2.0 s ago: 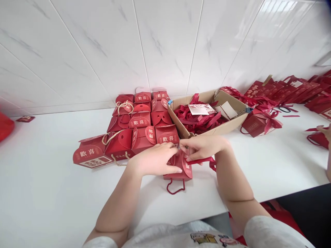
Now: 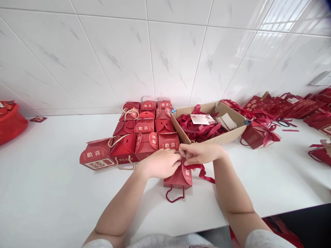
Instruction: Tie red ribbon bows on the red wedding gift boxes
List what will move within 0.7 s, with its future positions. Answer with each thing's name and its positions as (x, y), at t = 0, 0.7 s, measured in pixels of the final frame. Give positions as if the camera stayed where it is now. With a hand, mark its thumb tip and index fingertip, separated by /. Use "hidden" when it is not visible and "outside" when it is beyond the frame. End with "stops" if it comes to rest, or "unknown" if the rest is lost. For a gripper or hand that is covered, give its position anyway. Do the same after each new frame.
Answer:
right hand: (186, 165)/(186, 158) (185, 159)/(183, 154)

